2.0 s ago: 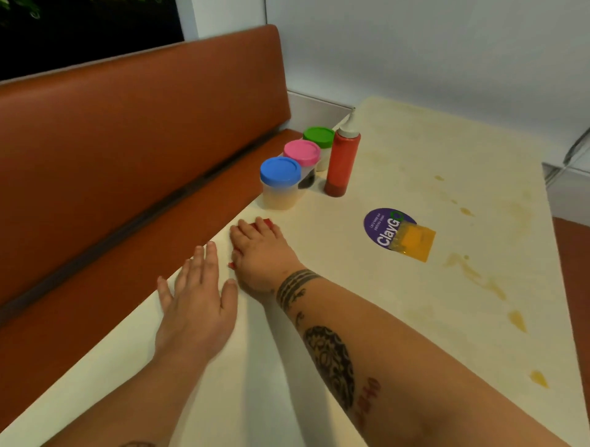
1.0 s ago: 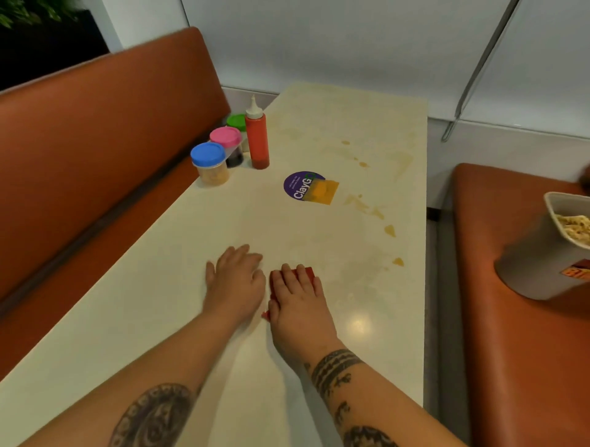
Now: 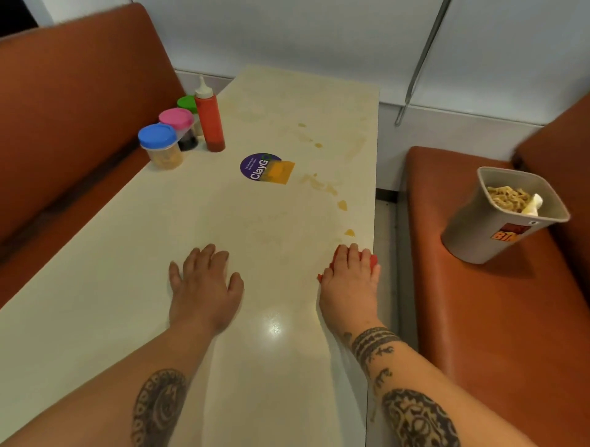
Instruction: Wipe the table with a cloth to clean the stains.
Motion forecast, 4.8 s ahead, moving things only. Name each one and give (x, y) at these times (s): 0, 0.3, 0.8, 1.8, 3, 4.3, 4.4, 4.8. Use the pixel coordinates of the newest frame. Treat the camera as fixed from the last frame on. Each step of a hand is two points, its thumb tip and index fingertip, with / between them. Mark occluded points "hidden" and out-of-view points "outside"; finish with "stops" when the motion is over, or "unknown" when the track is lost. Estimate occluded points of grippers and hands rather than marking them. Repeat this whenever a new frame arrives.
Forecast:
red cloth: (351, 265) (325, 255) (274, 210) (252, 241) (367, 299) (342, 261) (341, 248) (346, 232)
left hand: (232, 273)/(223, 253) (233, 272)/(224, 252) (232, 272)/(224, 254) (230, 261)/(215, 245) (361, 279)/(350, 277) (315, 244)/(317, 241) (290, 247)/(286, 237) (274, 236)/(256, 222)
right hand: (326, 271)/(342, 246) (306, 260)/(315, 238) (257, 219)/(263, 201) (238, 259)/(234, 236) (381, 269)/(356, 265) (344, 247)/(346, 224) (338, 249)/(340, 220) (338, 240)/(337, 218)

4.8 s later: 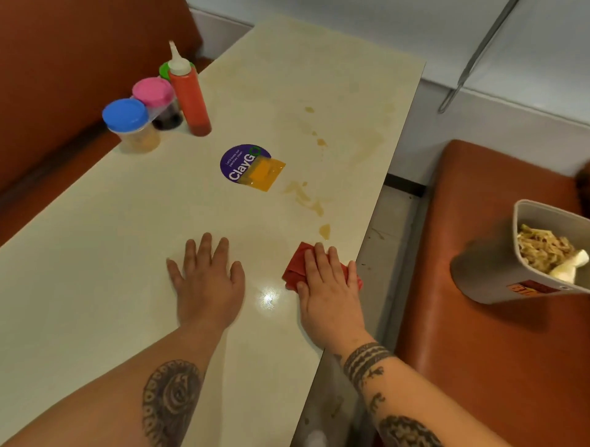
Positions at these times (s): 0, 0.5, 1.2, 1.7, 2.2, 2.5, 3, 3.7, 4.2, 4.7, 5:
red cloth: (316, 271) (308, 256) (340, 225) (341, 218) (300, 295) (327, 241) (315, 263) (333, 191) (302, 197) (287, 217) (290, 201)
left hand: (232, 262)/(219, 238) (231, 263)/(219, 239) (234, 262)/(220, 240) (233, 262)/(220, 240) (231, 264)/(219, 242) (233, 263)/(219, 240) (233, 266)/(221, 246) (249, 205)/(245, 198) (250, 205)/(244, 200) (248, 193)/(244, 199) (253, 197)/(244, 199)
right hand: (302, 281)/(311, 250) (291, 264)/(295, 234) (326, 225)/(342, 204) (329, 220)/(337, 198) (284, 312)/(280, 281) (309, 240)/(324, 215) (300, 274)/(301, 243) (320, 197)/(321, 173) (291, 208)/(281, 187) (267, 234)/(261, 208) (269, 212)/(265, 192)

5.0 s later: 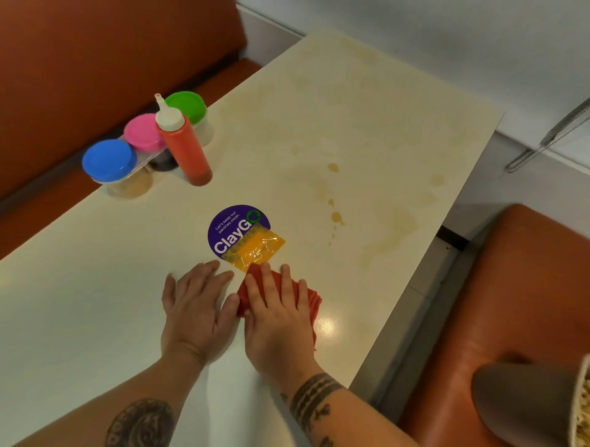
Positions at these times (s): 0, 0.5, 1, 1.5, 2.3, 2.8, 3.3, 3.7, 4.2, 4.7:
red cloth: (277, 298) (338, 267) (360, 267) (347, 291) (377, 261) (370, 249) (364, 246) (338, 196) (322, 180) (320, 178)
left hand: (231, 291)/(227, 277) (238, 301)/(228, 277) (238, 300)/(228, 279) (238, 300)/(228, 279) (238, 303)/(229, 281) (248, 265)/(237, 258) (283, 224)/(281, 206) (283, 224)/(280, 208) (283, 224)/(274, 208) (282, 225)/(272, 209)
right hand: (247, 311)/(251, 279) (318, 273)/(323, 244) (341, 271)/(351, 241) (329, 304)/(332, 269) (357, 262)/(369, 236) (356, 258)/(362, 228) (350, 261)/(358, 231) (319, 196)/(329, 171) (304, 182)/(309, 157) (301, 184)/(304, 159)

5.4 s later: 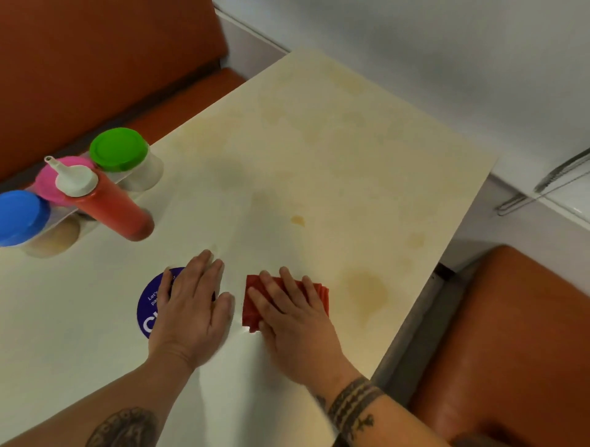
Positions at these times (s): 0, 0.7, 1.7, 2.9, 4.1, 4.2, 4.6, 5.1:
red cloth: (284, 301) (364, 273) (392, 290) (390, 351) (402, 232) (403, 225) (411, 215) (431, 227)
left hand: (222, 292)/(218, 265) (226, 295)/(222, 268) (230, 301)/(225, 273) (399, 312)/(406, 306) (423, 235)/(420, 208) (423, 227)/(421, 200) (434, 214)/(424, 191) (386, 216)/(373, 201)
right hand: (264, 323)/(255, 289) (348, 277)/(358, 247) (373, 284)/(391, 258) (401, 310)/(380, 307) (434, 258)/(443, 240) (434, 259)/(444, 241) (437, 257)/(448, 243) (400, 217)/(427, 201)

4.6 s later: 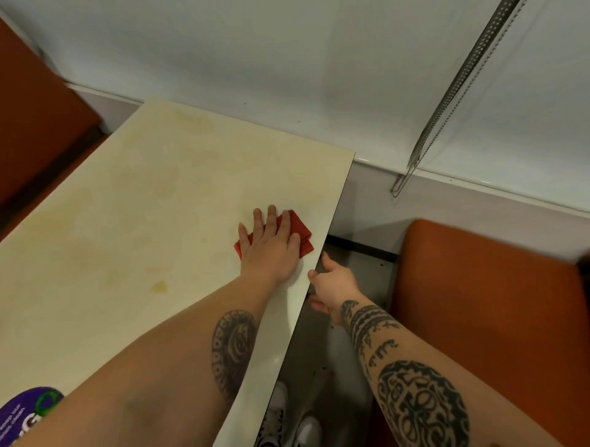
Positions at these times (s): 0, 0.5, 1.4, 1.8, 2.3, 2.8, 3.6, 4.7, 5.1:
red cloth: (277, 238) (290, 247) (310, 205) (320, 174) (294, 182) (287, 176) (282, 229) (227, 258) (186, 270)
left hand: (293, 232)/(284, 210) (239, 253)/(235, 237) (242, 260)/(239, 246) (242, 256)/(237, 238) (243, 258)/(238, 241) (242, 258)/(237, 242) (242, 255)/(237, 235) (92, 362)/(102, 347) (94, 361)/(106, 352)
right hand: (310, 272)/(324, 251) (253, 249)/(282, 221) (283, 214)/(300, 187) (294, 181)/(311, 160) (274, 198)/(279, 172) (266, 190)/(268, 168) (258, 251)/(260, 220) (196, 275)/(214, 240) (160, 292)/(168, 256)

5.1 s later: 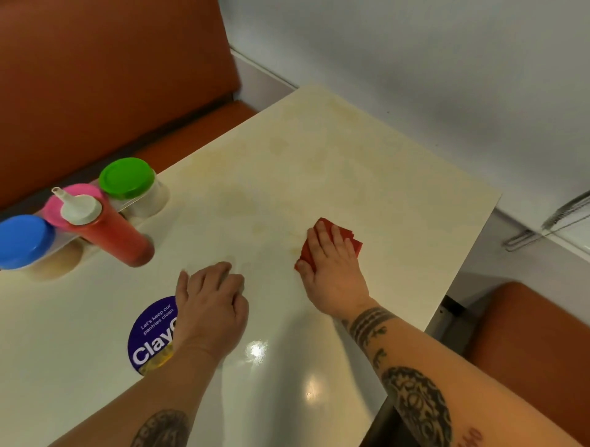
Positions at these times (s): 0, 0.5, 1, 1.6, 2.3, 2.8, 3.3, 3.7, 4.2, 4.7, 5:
red cloth: (328, 247) (309, 266) (303, 290) (326, 337) (383, 347) (375, 396) (247, 285) (252, 268) (251, 229) (301, 205) (326, 189)
left hand: (235, 295)/(240, 291) (234, 295)/(238, 292) (234, 295)/(238, 289) (233, 294)/(237, 290) (233, 293)/(238, 290) (230, 298)/(239, 278) (241, 257)/(270, 264) (250, 260)/(240, 239) (266, 233)/(249, 210) (314, 211)/(302, 192) (339, 195)/(328, 176)
right hand: (302, 258)/(313, 228) (281, 274)/(295, 244) (267, 308)/(283, 271) (288, 359)/(305, 312) (348, 354)/(360, 317) (380, 361)/(364, 366) (254, 265)/(229, 266) (353, 219)/(362, 202) (346, 222)/(363, 200) (348, 222)/(366, 199) (354, 220)/(370, 198)

